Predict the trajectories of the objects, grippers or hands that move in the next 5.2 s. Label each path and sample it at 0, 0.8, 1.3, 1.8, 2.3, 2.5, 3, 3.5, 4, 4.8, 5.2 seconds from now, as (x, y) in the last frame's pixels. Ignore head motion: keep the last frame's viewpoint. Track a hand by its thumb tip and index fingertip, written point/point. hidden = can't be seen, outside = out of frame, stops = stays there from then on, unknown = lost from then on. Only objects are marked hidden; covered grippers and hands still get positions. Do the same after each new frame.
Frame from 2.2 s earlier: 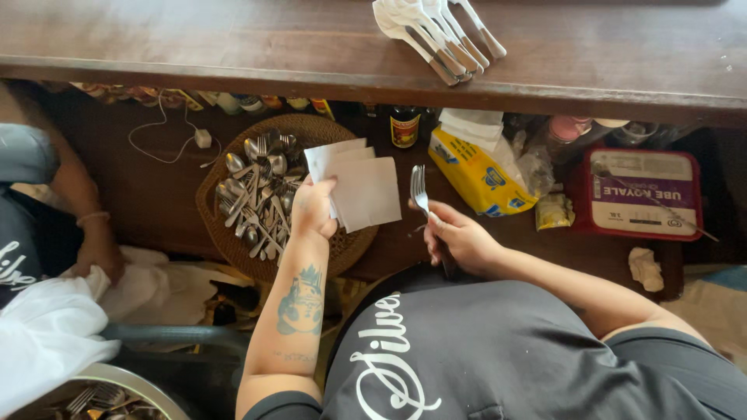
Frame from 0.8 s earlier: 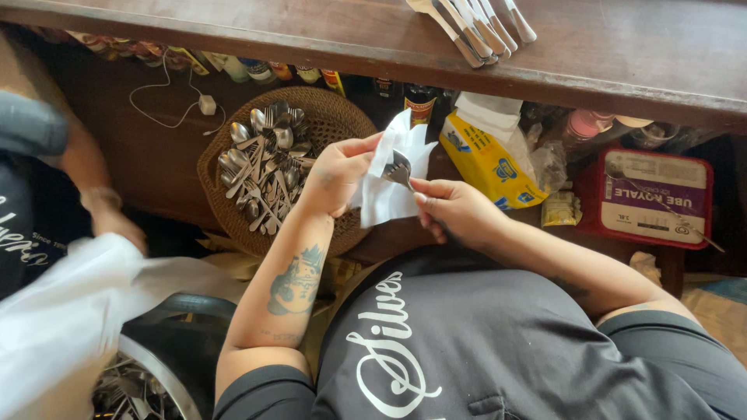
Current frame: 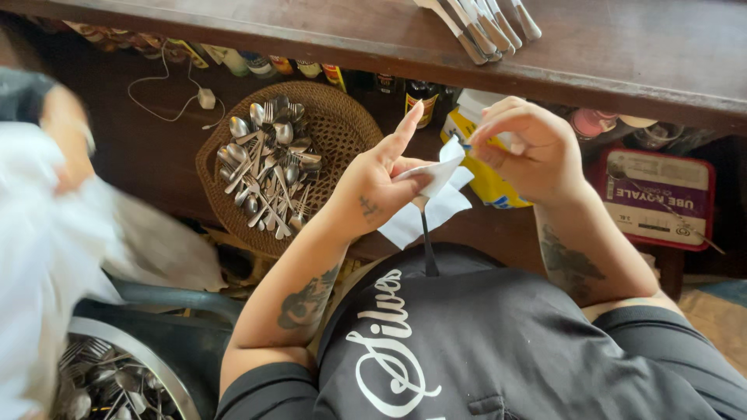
metal fork and spoon pair: (425, 222) (415, 219) (416, 226) (419, 222) (421, 224) (421, 223) (419, 220) (410, 214) (384, 177) (401, 168) (401, 168)
white paper napkins: (430, 192) (407, 194) (407, 199) (398, 209) (424, 202) (423, 202) (415, 206) (399, 201) (362, 164) (377, 156) (373, 151)
left hand: (422, 184)/(414, 104) (410, 172)/(395, 107) (404, 178)/(400, 106) (397, 174)/(417, 174) (413, 187)/(423, 179) (415, 208)/(427, 191) (408, 181)/(416, 198) (399, 184)/(410, 180) (361, 156)/(368, 147) (374, 155)/(382, 133) (386, 159)/(394, 145)
right hand: (468, 150)/(478, 134) (427, 196)/(413, 170) (424, 192)/(416, 160) (420, 171)/(425, 164) (424, 165)/(428, 164) (424, 179)/(436, 162) (420, 190)/(422, 184) (408, 210)/(412, 204) (406, 212)/(404, 183) (429, 179)/(434, 197) (429, 202)/(431, 206)

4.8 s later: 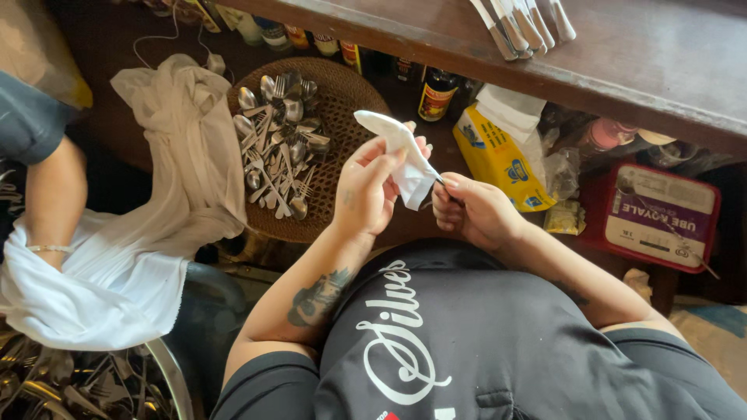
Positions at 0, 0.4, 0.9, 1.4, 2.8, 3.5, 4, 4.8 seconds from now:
metal fork and spoon pair: (423, 166) (422, 166) (433, 176) (443, 192) (435, 202) (400, 193) (397, 187) (405, 185)
white paper napkins: (400, 152) (397, 145) (402, 153) (410, 164) (399, 176) (364, 170) (356, 165) (369, 172)
left hand: (398, 150)/(408, 128) (409, 155)/(418, 142) (427, 163)/(430, 160) (439, 187)/(444, 183) (429, 192)/(434, 195) (428, 176)/(441, 137) (420, 174)/(444, 142) (432, 174)/(459, 156)
right hand: (449, 180)/(451, 200) (446, 203)/(447, 208) (453, 196)/(448, 207) (472, 215)/(475, 231) (467, 216)/(463, 235) (429, 211)/(432, 226) (422, 205)/(421, 214) (428, 195)/(418, 189)

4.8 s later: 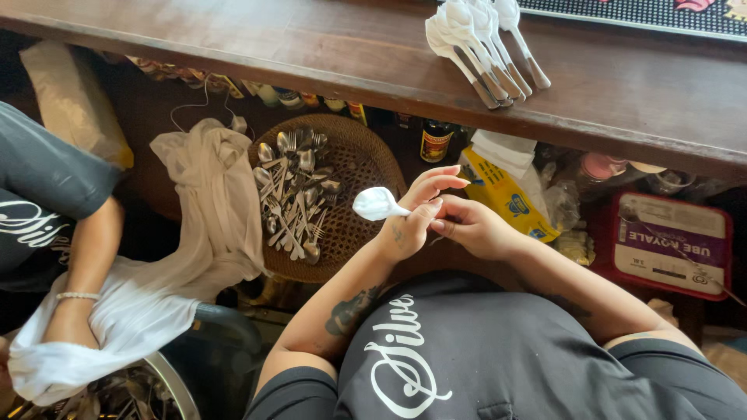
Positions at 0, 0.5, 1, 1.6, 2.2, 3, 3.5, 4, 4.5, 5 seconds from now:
metal fork and spoon pair: (413, 216) (411, 216) (437, 174) (526, 37) (538, 56) stops
white paper napkins: (381, 205) (378, 203) (411, 149) (515, 12) (512, 30) (512, 30) (512, 30) (512, 30) hidden hidden
left hand: (435, 203)/(458, 185) (433, 200)/(458, 186) (448, 198)/(440, 158) (385, 235)/(383, 216) (379, 236)/(386, 243) (395, 276)/(404, 276) (398, 283)/(407, 281) stops
right hand: (436, 223)/(427, 218) (435, 227)/(430, 224) (451, 199)/(459, 192) (539, 64)/(544, 54) (589, 74)/(598, 65) (513, 132)/(513, 125) stops

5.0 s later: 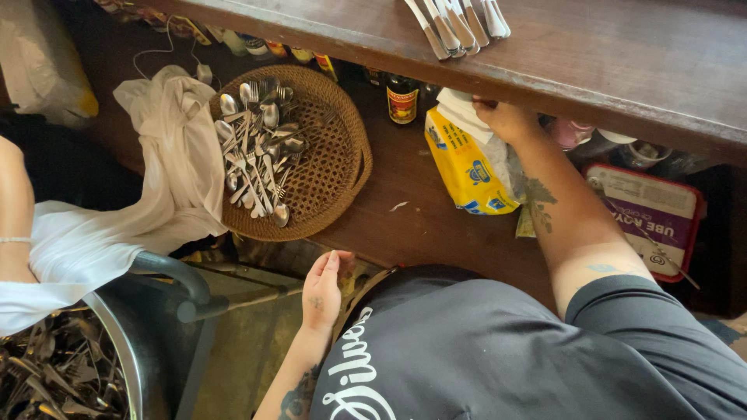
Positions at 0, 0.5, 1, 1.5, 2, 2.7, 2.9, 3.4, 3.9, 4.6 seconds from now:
white paper napkins: hidden hidden (471, 116) (381, 260) (339, 236) (363, 215) (362, 214) (359, 209) (360, 217) (340, 217)
left hand: (332, 255)/(348, 257) (331, 257)/(347, 257) (335, 256)/(345, 256) (367, 261)/(364, 232) (334, 247)/(329, 218) (340, 236)/(325, 179) (331, 214)/(323, 168) (332, 207)/(330, 163) (346, 213)/(363, 187) (307, 178)/(332, 164)
right hand: (476, 107)/(478, 94) (475, 106)/(478, 93) (477, 126)/(477, 120) (386, 246)/(388, 240) (360, 235)/(362, 228) (357, 215)/(366, 199) (360, 210)/(371, 195) (361, 205)/(370, 192) (363, 213)/(370, 190) (346, 213)/(355, 202)

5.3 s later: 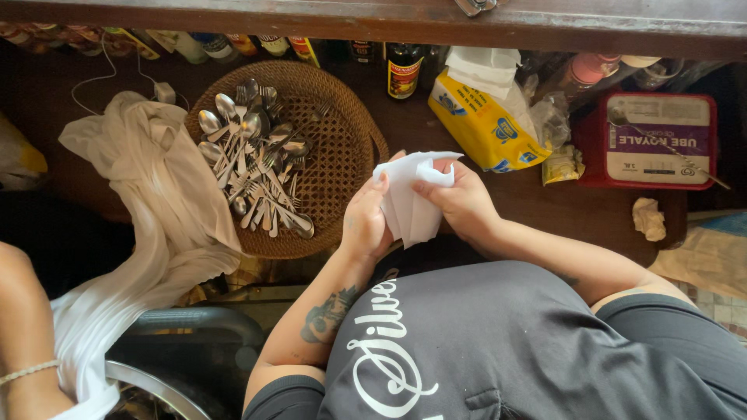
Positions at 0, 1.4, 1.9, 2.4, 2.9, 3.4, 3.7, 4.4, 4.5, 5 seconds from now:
white paper napkins: (413, 192) (416, 190) (419, 195) (417, 193) (407, 181) (396, 232) (338, 258) (297, 296) (298, 296) (291, 302)
left hand: (382, 176)/(402, 161) (389, 181)/(388, 148) (397, 196)/(394, 151) (405, 194)/(391, 152) (402, 198)/(372, 153) (368, 239)/(376, 202) (326, 290)/(333, 257) (282, 307)/(281, 287) (284, 306)/(283, 286) (277, 313)/(276, 293)
right hand: (420, 183)/(418, 171) (417, 192)/(420, 183) (421, 190)/(423, 177) (421, 190)/(428, 176) (416, 203)/(435, 182) (398, 159)/(401, 157) (327, 218)/(322, 207) (323, 184)/(325, 180) (329, 182)/(327, 177) (294, 205)/(270, 203)

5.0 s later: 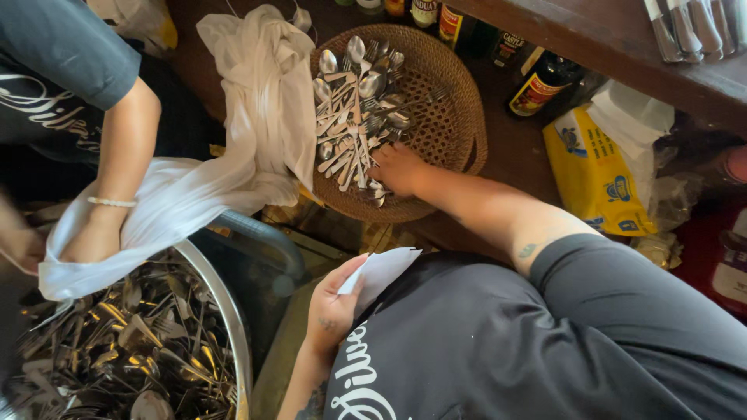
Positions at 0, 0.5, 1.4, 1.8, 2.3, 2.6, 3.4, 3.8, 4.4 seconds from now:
white paper napkins: (378, 274) (371, 273) (448, 198) (462, 192) (477, 200) (481, 192) (530, 183) (518, 189) (602, 228)
metal fork and spoon pair: hidden hidden (564, 204) (572, 215) (595, 219) (612, 220) (550, 222) (552, 233) (578, 259)
left hand: (362, 278)/(367, 260) (356, 277)/(358, 258) (445, 203)/(445, 186) (457, 197)/(457, 185) (473, 202)/(474, 184) (476, 192)/(478, 174) (493, 148)/(532, 165) (505, 164)/(524, 168) (581, 222)/(593, 168)
right hand: (394, 185)/(373, 175) (396, 183)/(392, 176) (565, 201)/(557, 184) (573, 211)/(561, 215) (600, 213)/(594, 197) (620, 202)/(612, 195) (561, 243)/(535, 223) (561, 249)/(532, 228) (633, 235)/(672, 205)

